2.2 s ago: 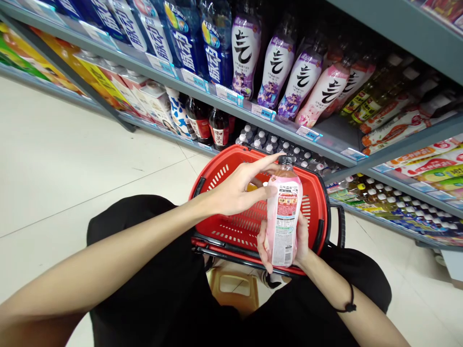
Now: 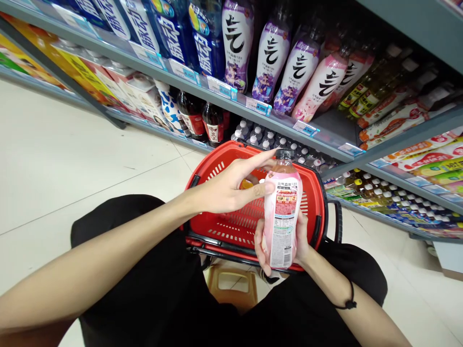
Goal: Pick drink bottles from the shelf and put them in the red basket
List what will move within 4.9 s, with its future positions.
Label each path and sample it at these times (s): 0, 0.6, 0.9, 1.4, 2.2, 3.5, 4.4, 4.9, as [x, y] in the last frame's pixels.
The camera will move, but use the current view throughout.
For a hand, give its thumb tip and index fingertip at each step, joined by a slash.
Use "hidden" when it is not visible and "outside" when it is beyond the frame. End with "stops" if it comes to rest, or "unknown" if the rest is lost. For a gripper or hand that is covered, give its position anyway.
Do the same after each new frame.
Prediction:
left hand: [271, 192]/[286, 150] [269, 188]/[285, 151] [267, 186]/[287, 154] [269, 184]/[288, 153] [269, 185]/[288, 153] [272, 185]/[290, 156] [275, 173]/[281, 156] [277, 173]/[273, 164]
right hand: [300, 210]/[260, 243] [297, 209]/[256, 238] [296, 208]/[255, 238] [297, 208]/[257, 236] [297, 208]/[260, 239] [297, 207]/[261, 237] [294, 206]/[258, 234] [289, 206]/[255, 236]

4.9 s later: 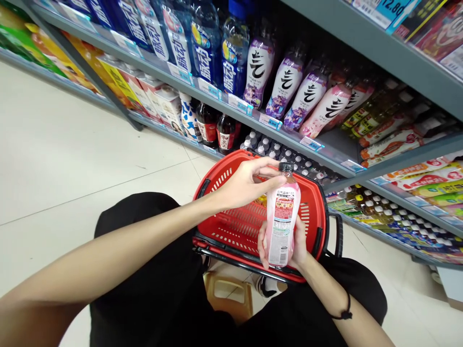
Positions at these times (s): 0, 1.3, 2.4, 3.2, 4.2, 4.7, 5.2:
pink-label drink bottle with black cap: [282, 216] [282, 223] [282, 222] [282, 221] [279, 215] [277, 208] [279, 194]
left hand: [288, 182]/[283, 174] [287, 188]/[279, 177] [288, 187]/[276, 177] [288, 186]/[276, 176] [286, 177]/[277, 169] [278, 168]/[276, 164] [274, 163]/[274, 158]
right hand: [295, 213]/[262, 239] [297, 220]/[262, 251] [295, 218]/[261, 251] [295, 217]/[261, 250] [293, 215]/[258, 236] [290, 224]/[266, 224] [280, 220]/[284, 204]

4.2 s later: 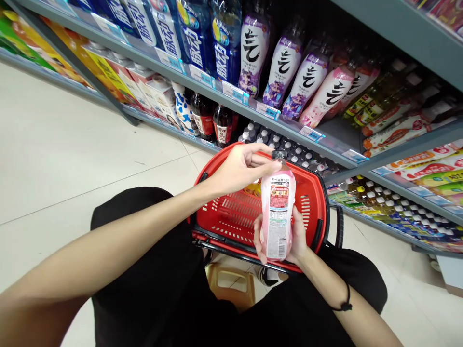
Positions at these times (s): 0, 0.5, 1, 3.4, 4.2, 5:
pink-label drink bottle with black cap: [278, 207] [275, 200] [278, 186] [241, 183] stops
left hand: [283, 167]/[275, 159] [276, 157]/[274, 155] [271, 153]/[272, 149] [264, 166]/[258, 162] [334, 100]/[336, 91] [336, 112]/[334, 87]
right hand: [292, 207]/[256, 229] [289, 216]/[264, 217] [279, 213]/[283, 196] [281, 237]/[285, 232] [380, 274]/[397, 298] [357, 244]/[354, 250]

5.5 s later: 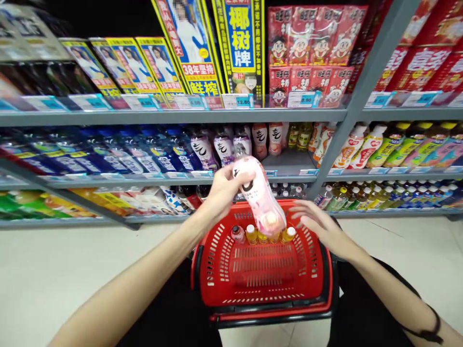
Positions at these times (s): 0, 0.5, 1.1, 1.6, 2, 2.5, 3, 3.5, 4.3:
pink-label drink bottle with black cap: [258, 196] [262, 237] [262, 226] [267, 230] [274, 230] [273, 226] [275, 239] stops
left hand: [256, 173]/[252, 166] [250, 213]/[253, 216] [245, 207]/[248, 203] [242, 207]/[246, 210] [246, 216]/[246, 211] [251, 223]/[243, 212] [249, 227]/[259, 219] [249, 230]/[256, 224] [251, 226]/[257, 223]
right hand: [301, 216]/[293, 205] [266, 260]/[263, 243] [269, 244]/[264, 235] [282, 236]/[268, 258] [290, 234]/[275, 263] [284, 227]/[271, 242] [283, 240]/[272, 271] [284, 240]/[271, 273] [284, 243]/[270, 282]

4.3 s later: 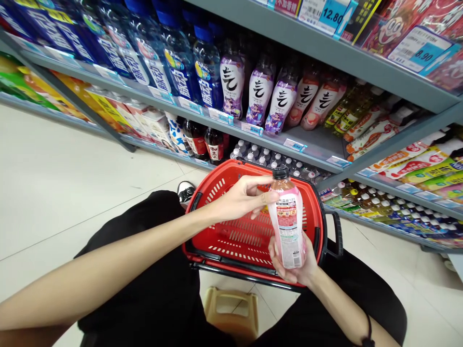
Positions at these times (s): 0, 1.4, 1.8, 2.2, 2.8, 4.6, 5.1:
pink-label drink bottle with black cap: [288, 221] [276, 246] [275, 245] [265, 221] [276, 212] hidden [234, 207]
left hand: [283, 200]/[282, 198] [290, 233]/[270, 209] [290, 227]/[270, 209] [269, 181]/[269, 185] [262, 165]/[269, 172] unknown
right hand: [299, 227]/[271, 258] [279, 240]/[268, 292] [277, 240]/[263, 289] [277, 237]/[255, 246] [271, 247]/[285, 222] [289, 249]/[292, 250] [288, 249]/[289, 249]

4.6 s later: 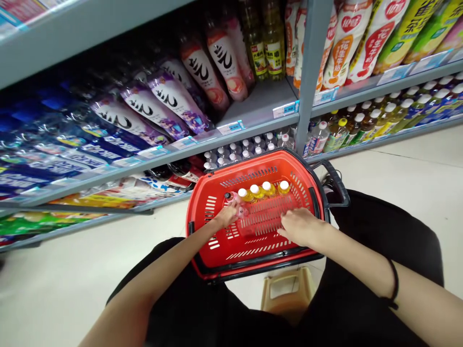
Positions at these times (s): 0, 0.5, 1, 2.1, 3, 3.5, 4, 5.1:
purple-label drink bottle with black cap: [177, 103] [177, 103] [177, 103] [177, 103] [181, 105] [184, 103] hidden [244, 225]
right hand: [279, 229]/[287, 226] [279, 229]/[286, 225] [280, 228]/[285, 220] [282, 232]/[286, 229] [282, 234]/[285, 228] [282, 234]/[286, 228] [259, 226]/[262, 229] [238, 234]/[234, 244]

